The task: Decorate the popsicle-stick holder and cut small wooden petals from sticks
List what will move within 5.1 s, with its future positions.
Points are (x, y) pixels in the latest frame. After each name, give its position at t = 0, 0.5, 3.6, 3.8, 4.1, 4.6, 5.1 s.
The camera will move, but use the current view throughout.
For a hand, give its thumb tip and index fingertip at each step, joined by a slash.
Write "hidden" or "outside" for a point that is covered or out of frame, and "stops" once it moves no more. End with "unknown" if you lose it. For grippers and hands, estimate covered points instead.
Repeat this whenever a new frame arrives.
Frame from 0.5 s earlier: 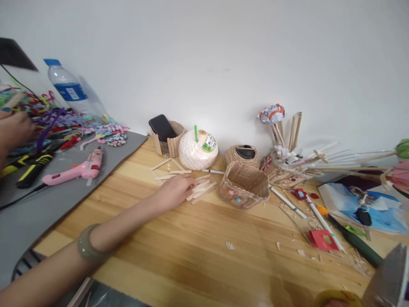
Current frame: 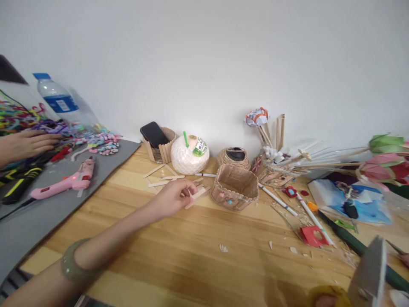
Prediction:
red and yellow scissors: hidden (300, 236) (314, 223) (314, 224) (313, 224) (341, 225) (321, 221)
wooden popsicle stick: (196, 197) (262, 212) (282, 206) (280, 205) (277, 201) (290, 215) (276, 180)
left hand: (191, 199)/(198, 196) (281, 205)/(265, 205) (300, 194)/(281, 194) (298, 194)/(281, 195) (299, 192)/(281, 195) (318, 226)/(296, 215) (298, 182)/(285, 188)

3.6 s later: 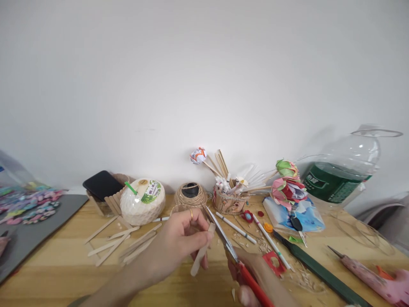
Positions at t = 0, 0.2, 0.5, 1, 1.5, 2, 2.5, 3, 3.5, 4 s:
red and yellow scissors: (236, 259) (236, 259) (236, 260) (261, 252) (246, 252) (235, 263) (234, 262) stops
wooden popsicle stick: (203, 250) (202, 250) (198, 245) (217, 256) (199, 220) (199, 221) (199, 226) (198, 226) (198, 225) (197, 221)
left hand: (216, 232)/(205, 235) (215, 232)/(204, 236) (214, 231)/(204, 236) (238, 262)/(224, 253) (214, 220)/(209, 226) (213, 220)/(212, 225) (214, 224)/(207, 232) (213, 223)/(208, 233) (213, 223)/(208, 232) (213, 222)/(209, 228)

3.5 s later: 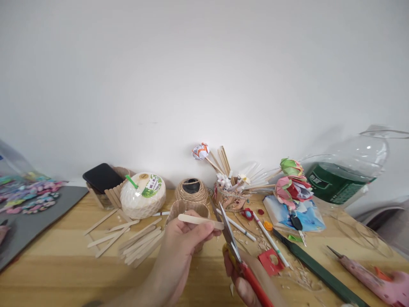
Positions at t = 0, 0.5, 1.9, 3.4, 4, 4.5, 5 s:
red and yellow scissors: (236, 258) (236, 256) (274, 263) outside outside stops
wooden popsicle stick: (201, 222) (200, 217) (223, 275) (219, 272) (216, 278) stops
left hand: (216, 220)/(210, 229) (216, 219)/(212, 224) (230, 283)/(223, 287) (237, 267)/(225, 291) (236, 269)/(237, 292) (237, 272)/(236, 296) (236, 271)/(234, 295)
right hand: (232, 283)/(229, 277) (237, 282)/(238, 282) (241, 268)/(249, 266) outside outside outside outside

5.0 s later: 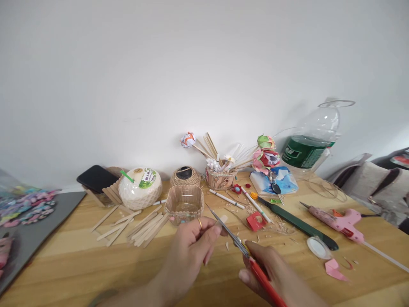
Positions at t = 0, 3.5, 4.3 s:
red and yellow scissors: (246, 253) hidden (247, 217)
wooden popsicle stick: (210, 232) (224, 223) hidden
left hand: (222, 222)/(224, 240) (237, 222)/(240, 224) (212, 209)/(207, 209)

